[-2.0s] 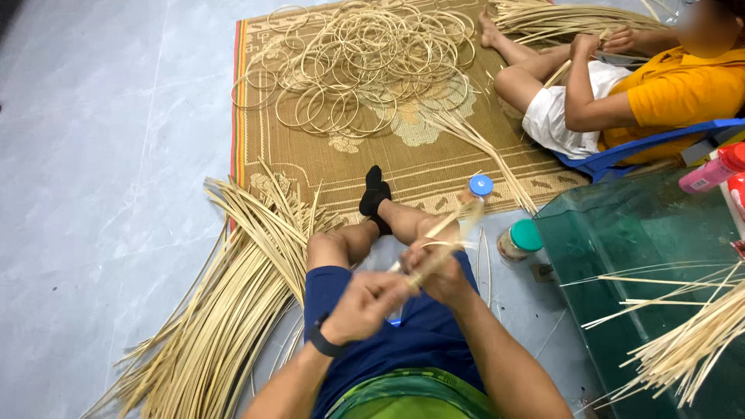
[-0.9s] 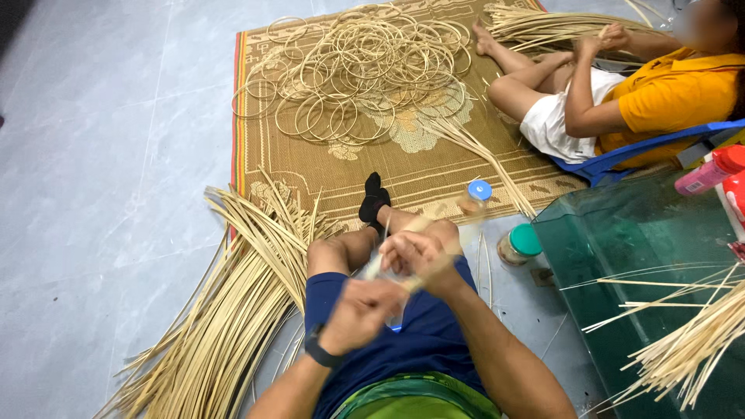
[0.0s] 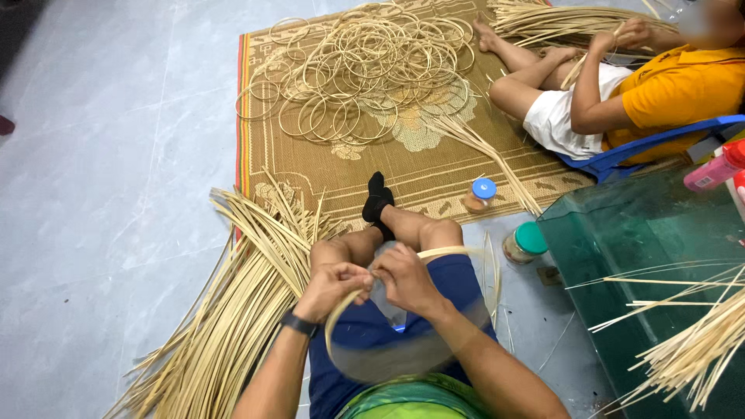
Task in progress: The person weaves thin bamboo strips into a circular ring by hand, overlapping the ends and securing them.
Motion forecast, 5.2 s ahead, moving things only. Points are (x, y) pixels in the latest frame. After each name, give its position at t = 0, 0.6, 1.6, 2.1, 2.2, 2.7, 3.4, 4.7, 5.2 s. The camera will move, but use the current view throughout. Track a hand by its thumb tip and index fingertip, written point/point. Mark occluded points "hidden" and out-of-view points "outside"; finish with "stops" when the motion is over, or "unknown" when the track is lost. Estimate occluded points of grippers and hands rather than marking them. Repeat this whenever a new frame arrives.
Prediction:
bamboo strip ring: (410, 312) (356, 315) (376, 334) (394, 261) (403, 272) (421, 280) (420, 303) (420, 321) (418, 317)
thin bamboo binding strip: (372, 274) (385, 264) (382, 265) (372, 257) (374, 252) (382, 265) hidden hidden hidden
left hand: (361, 268)/(365, 273) (371, 258)/(375, 264) (379, 264)/(372, 278) (352, 253)/(354, 245) (369, 266)/(369, 256) (367, 263)/(364, 256) (372, 262)/(371, 267) (355, 240)/(361, 283) (359, 264)/(360, 287)
right hand: (378, 274)/(378, 271) (397, 260)/(389, 254) (393, 281)/(392, 277) (398, 261)/(391, 271) (384, 259)/(381, 277) (382, 267)/(394, 279) (391, 260)/(391, 257) (368, 274)/(384, 272) (385, 259)/(414, 253)

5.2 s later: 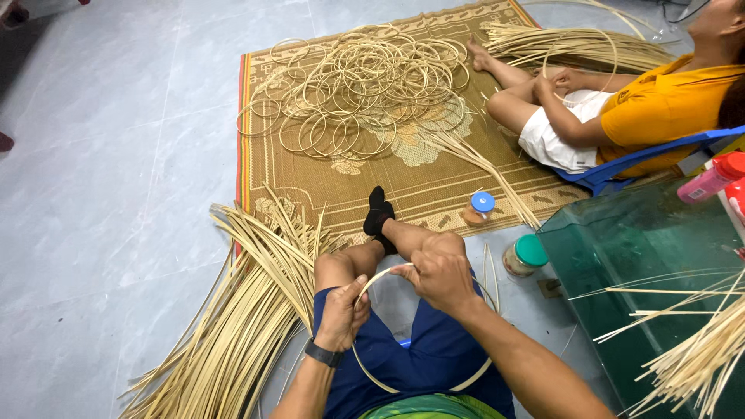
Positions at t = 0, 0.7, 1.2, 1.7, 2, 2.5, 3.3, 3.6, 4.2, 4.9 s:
bamboo strip ring: (421, 331) (397, 290) (401, 309) (380, 314) (379, 316) hidden hidden hidden hidden hidden
bamboo strip ring: hidden hidden hidden hidden hidden hidden hidden hidden (232, 323) (166, 393)
left hand: (362, 277)/(363, 300) (316, 277)/(327, 294) (321, 281)/(329, 302) (304, 294)/(313, 310) (282, 324)/(293, 322) (305, 316)/(295, 331) (313, 333)/(307, 336) (277, 343)/(273, 339) (210, 364)/(212, 364) outside/(170, 418)
right hand: (388, 272)/(417, 266) (467, 253)/(447, 265) (458, 249)/(445, 265) (431, 272)/(423, 276) (412, 262)/(409, 265) (439, 270)/(440, 270) (436, 273)/(439, 270) (432, 270)/(435, 267) (434, 265)/(436, 261) (423, 266)/(425, 260)

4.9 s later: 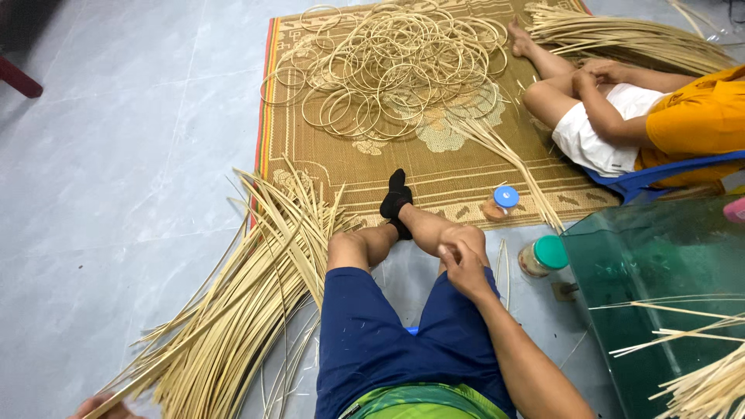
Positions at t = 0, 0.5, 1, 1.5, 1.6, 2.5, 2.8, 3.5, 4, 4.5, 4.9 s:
bamboo strip ring: (180, 343) (354, 323) (402, 318) (404, 328) (413, 320) (396, 305) (392, 313) (446, 239) (442, 248) (435, 235) (425, 244)
left hand: (173, 369)/(184, 367) (129, 391)/(157, 387) (226, 308)/(232, 326) (303, 270)/(299, 280) (290, 261)/(299, 273) (404, 280)/(403, 293) (405, 299)/(403, 309) (416, 247)/(426, 251) (417, 250)/(424, 263) (392, 233)/(402, 242) (377, 247)/(387, 254)
right hand: (438, 248)/(440, 242) (506, 212)/(485, 209) (584, 208)/(559, 230) (495, 230)/(506, 255) (547, 209)/(536, 215) (426, 290)/(409, 287) (421, 303)/(415, 289) (457, 241)/(484, 218) (458, 244)/(484, 219) (604, 238)/(613, 230) (597, 304)/(596, 294)

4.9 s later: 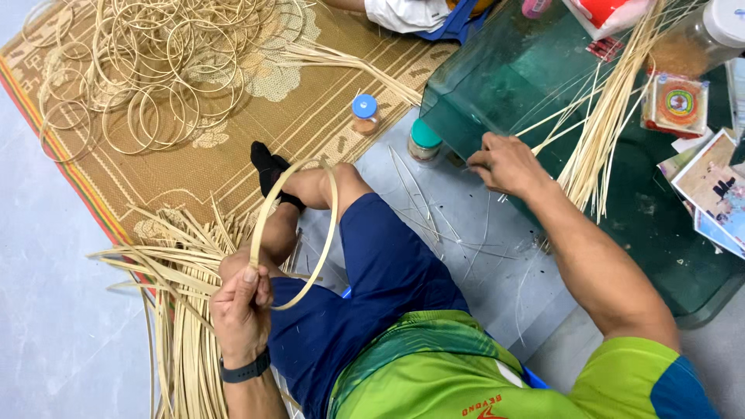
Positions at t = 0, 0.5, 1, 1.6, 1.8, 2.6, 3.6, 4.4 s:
bamboo strip ring: (294, 233) (273, 245) (249, 242) (250, 243) (253, 242) (261, 262) (314, 243) (356, 254)
thin bamboo binding strip: (547, 120) (456, 162) (346, 242) (358, 243) (370, 242) (248, 264) (275, 268) (286, 255)
left hand: (247, 273)/(264, 271) (253, 288)/(268, 281) (253, 294)/(269, 295) (262, 290)/(275, 284) (262, 288)/(275, 285) (279, 286)/(281, 278) (298, 290)/(308, 277) (344, 312)/(355, 306)
right hand: (474, 172)/(470, 165) (347, 227)/(328, 229) (261, 290)/(262, 290) (270, 287)/(266, 285) (272, 289)/(268, 285) (266, 273)/(260, 256) (245, 225)/(245, 239) (274, 262)/(282, 268)

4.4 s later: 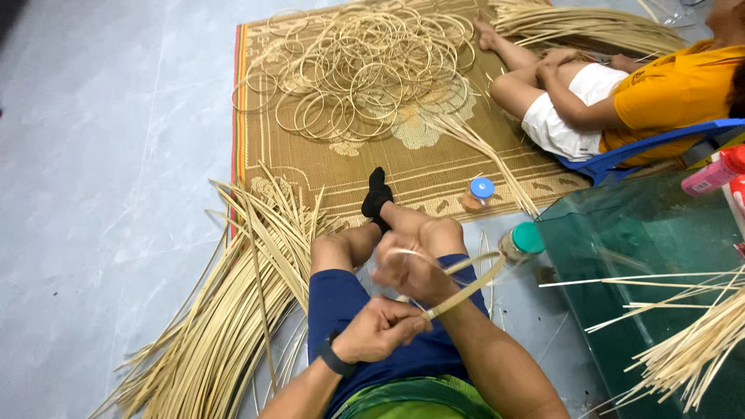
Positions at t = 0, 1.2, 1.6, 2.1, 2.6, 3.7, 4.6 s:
bamboo strip ring: (454, 286) (347, 237) (375, 224) (349, 232) (373, 251) (367, 332) (378, 280)
thin bamboo binding strip: (402, 254) (338, 241) (372, 290) (334, 260) (373, 248) (372, 283) hidden
left hand: (419, 326)/(427, 328) (361, 279)/(366, 266) (352, 269)/(362, 274) (360, 277)/(364, 264) (343, 274)/(339, 264) (362, 285)/(368, 278) (315, 249)/(315, 256)
right hand: (391, 252)/(391, 261) (380, 288)/(377, 280) (393, 301)/(389, 300) (382, 276)/(379, 271) (368, 257)/(360, 259) (377, 272)/(381, 269) (441, 246)/(436, 242)

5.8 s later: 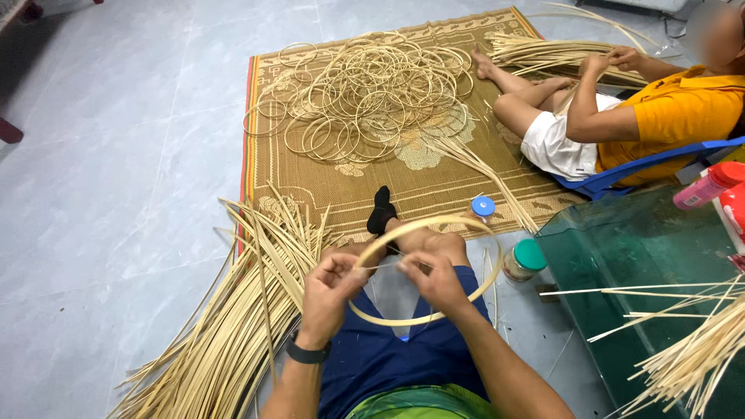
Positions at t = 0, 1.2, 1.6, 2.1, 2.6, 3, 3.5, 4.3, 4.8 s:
bamboo strip ring: (423, 270) (428, 319) (433, 322) (438, 329) (431, 315) (421, 323) (415, 317) (401, 272) (387, 248)
thin bamboo binding strip: (384, 265) (414, 275) (381, 295) (423, 264) (410, 271) (399, 278) (460, 248) (503, 242) (476, 256)
left hand: (361, 270)/(360, 264) (354, 276)/(368, 293) (383, 267)/(389, 286) (375, 253)/(383, 296) (376, 275)/(382, 290) (375, 267)/(374, 291) (350, 275)/(363, 296) (319, 269)/(332, 285) (309, 265)/(326, 289)
right hand: (401, 263)/(400, 271) (418, 264)/(427, 249) (392, 287)/(402, 265) (392, 289)/(411, 279) (416, 254)/(434, 250) (403, 269)/(431, 269) (454, 260)/(460, 276) (479, 246)/(453, 255) (466, 267)/(447, 299)

